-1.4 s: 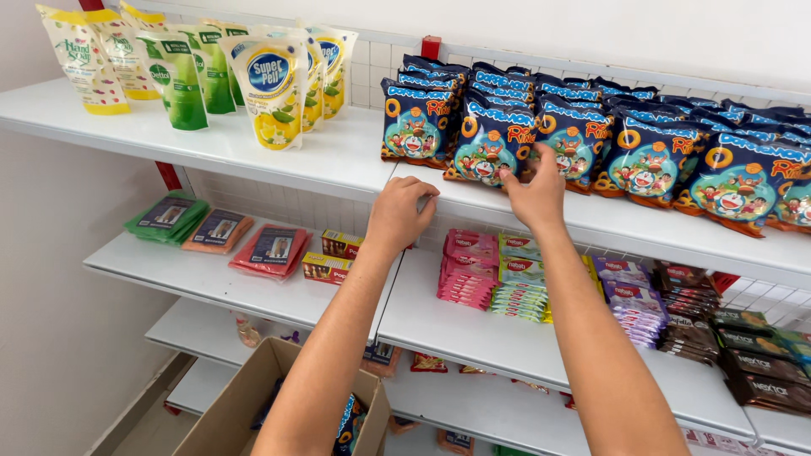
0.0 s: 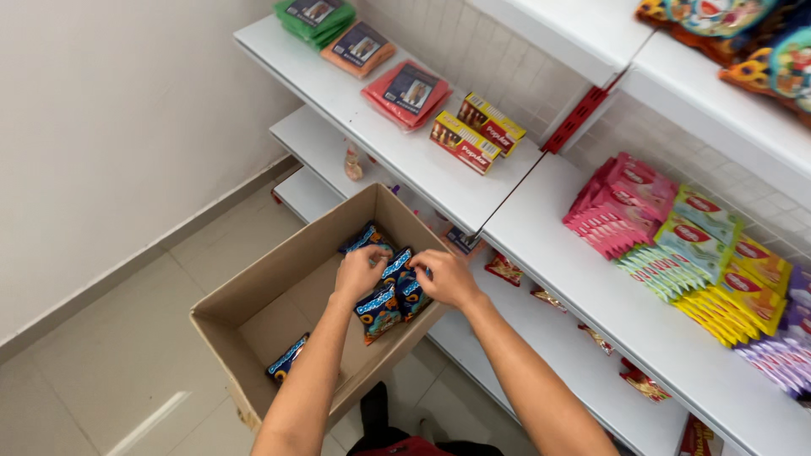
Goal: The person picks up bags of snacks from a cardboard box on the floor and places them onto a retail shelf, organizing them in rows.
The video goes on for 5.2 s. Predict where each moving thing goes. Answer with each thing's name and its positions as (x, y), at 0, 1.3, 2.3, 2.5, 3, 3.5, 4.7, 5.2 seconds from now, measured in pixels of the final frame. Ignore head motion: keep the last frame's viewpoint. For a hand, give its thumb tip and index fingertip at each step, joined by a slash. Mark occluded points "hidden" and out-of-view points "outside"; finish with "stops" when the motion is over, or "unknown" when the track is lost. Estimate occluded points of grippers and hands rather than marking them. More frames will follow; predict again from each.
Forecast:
blue Doraemon snack bag: (366, 242) (347, 238) (357, 280) (341, 271) (350, 252) (353, 231) (631, 16) outside
left hand: (386, 260)/(389, 255) (341, 246)/(326, 238) (361, 298)/(339, 265) (355, 280)/(316, 262) (346, 277)/(321, 247) (343, 259)/(316, 239) (588, 70)/outside (725, 8)/outside
right hand: (417, 266)/(410, 265) (395, 269)/(396, 255) (367, 301)/(372, 256) (358, 292)/(370, 250) (389, 259)/(374, 247) (368, 244)/(380, 228) (660, 104)/(706, 64) (733, 141)/(728, 132)

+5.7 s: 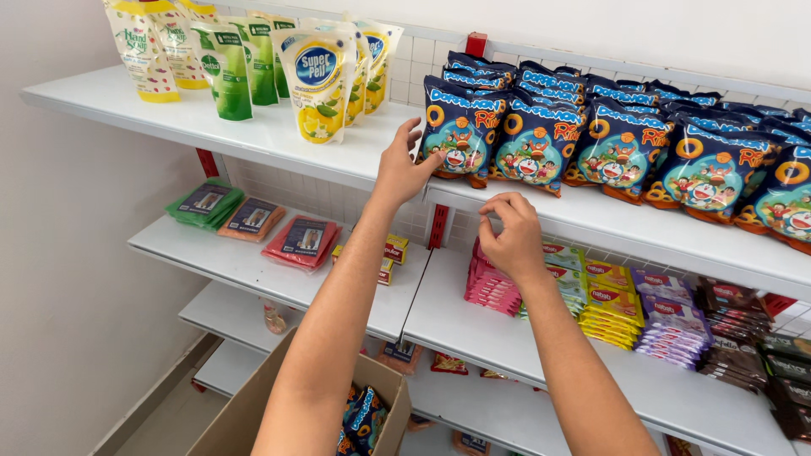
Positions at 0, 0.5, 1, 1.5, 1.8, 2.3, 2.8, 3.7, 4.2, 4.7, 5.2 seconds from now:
blue Doraemon snack bag: (338, 403) (338, 403) (338, 403) (329, 417) (312, 408) (268, 422) (273, 429) (267, 411) (259, 407) (231, 400) (361, 270)
left hand: (442, 156)/(417, 121) (353, 245)/(352, 236) (279, 421)/(280, 414) outside outside (252, 425)/(240, 417) (265, 445)/(246, 425) (259, 439)/(237, 418) (252, 439)/(217, 425) (246, 396)/(216, 394) (349, 287)/(312, 251)
right hand: (484, 219)/(482, 217) (404, 266)/(398, 265) (330, 395)/(324, 393) (333, 402)/(313, 391) (313, 393)/(308, 383) (267, 406)/(251, 377) (280, 425)/(275, 400) (288, 412)/(271, 393) (286, 405)/(276, 393) (269, 416)/(260, 388) (373, 297)/(401, 252)

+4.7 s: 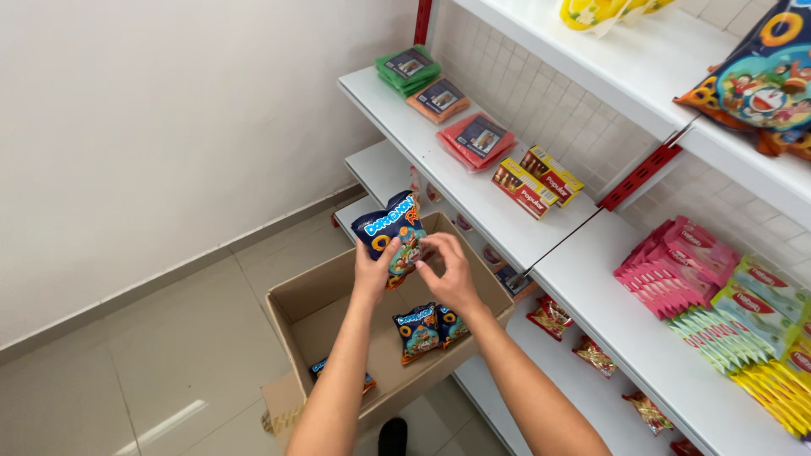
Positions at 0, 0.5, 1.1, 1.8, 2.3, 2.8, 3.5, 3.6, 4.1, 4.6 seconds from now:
blue Doraemon snack bag: (392, 237) (565, 178) outside outside outside outside stops
blue Doraemon snack bag: (342, 376) (342, 376) (342, 376) (342, 376) (342, 376) (342, 376) (342, 376) (342, 376) (335, 379) (362, 295)
left hand: (408, 239)/(384, 226) (559, 188)/(536, 137) outside outside outside (771, 259)/(795, 253) (338, 299)/(340, 294) (318, 305)/(321, 299) (302, 307)/(304, 300) (366, 278)/(342, 277)
right hand: (417, 264)/(420, 239) (576, 210)/(631, 179) outside outside outside outside (404, 324)/(399, 318) (385, 332)/(379, 324) (332, 377)/(343, 359) (370, 289)/(374, 280)

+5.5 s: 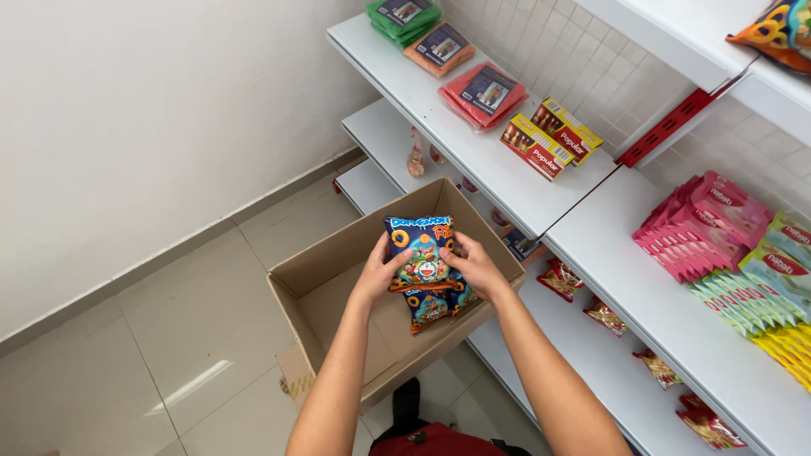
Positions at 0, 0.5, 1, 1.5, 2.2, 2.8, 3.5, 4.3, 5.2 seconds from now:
blue Doraemon snack bag: (421, 252) (426, 228) (411, 219) (431, 222) (469, 187) outside outside outside outside
left hand: (420, 252)/(406, 224) (398, 238)/(386, 211) (405, 236)/(387, 208) (416, 245)/(403, 213) (463, 214)/(427, 157) (788, 242)/(803, 111) outside outside (723, 291)/(733, 278)
right hand: (435, 249)/(437, 230) (431, 253)/(432, 223) (434, 245)/(438, 210) (421, 236)/(434, 208) (483, 205)/(512, 156) outside outside outside (768, 338)/(766, 325)

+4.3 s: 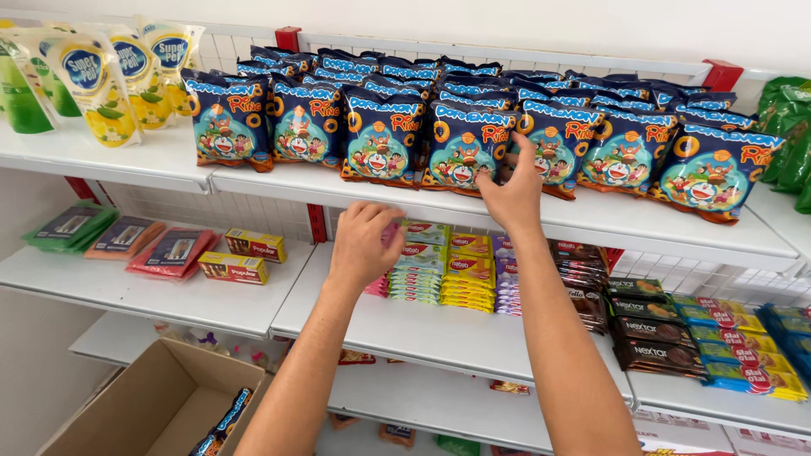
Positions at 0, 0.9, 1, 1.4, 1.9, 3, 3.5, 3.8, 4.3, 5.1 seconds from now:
left hand: (403, 230)/(403, 215) (284, 301)/(286, 289) (257, 329)/(260, 318) outside outside outside outside outside outside outside
right hand: (479, 176)/(511, 133) (304, 313)/(293, 307) (281, 337)/(270, 332) (184, 433)/(170, 434) (186, 437)/(178, 437) outside/(108, 447) outside/(87, 454) outside/(83, 440) outside/(80, 439) outside/(76, 427)

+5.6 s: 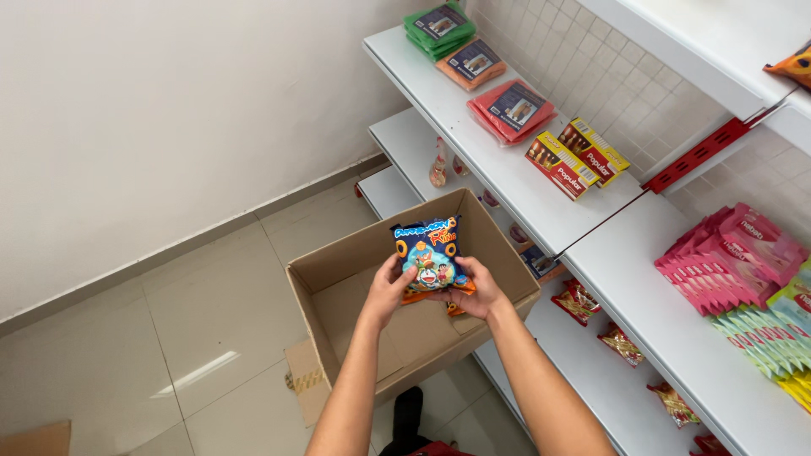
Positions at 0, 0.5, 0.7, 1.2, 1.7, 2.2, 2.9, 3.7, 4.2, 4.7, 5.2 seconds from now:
blue Doraemon snack bag: (427, 258) (457, 215) (515, 190) outside outside outside outside outside hidden hidden hidden
blue Doraemon snack bag: (459, 301) (459, 301) (459, 301) (459, 301) (459, 301) (459, 301) (459, 301) (459, 301) (459, 301) (459, 301) (451, 281)
left hand: (422, 267)/(415, 247) (450, 238)/(430, 200) (502, 218)/(479, 164) outside outside outside outside (646, 323)/(648, 316) (436, 322)/(434, 313) (444, 299)/(434, 302) (453, 287)/(436, 288)
right hand: (456, 257)/(433, 260) (478, 228)/(488, 201) (531, 207)/(551, 174) outside outside unknown

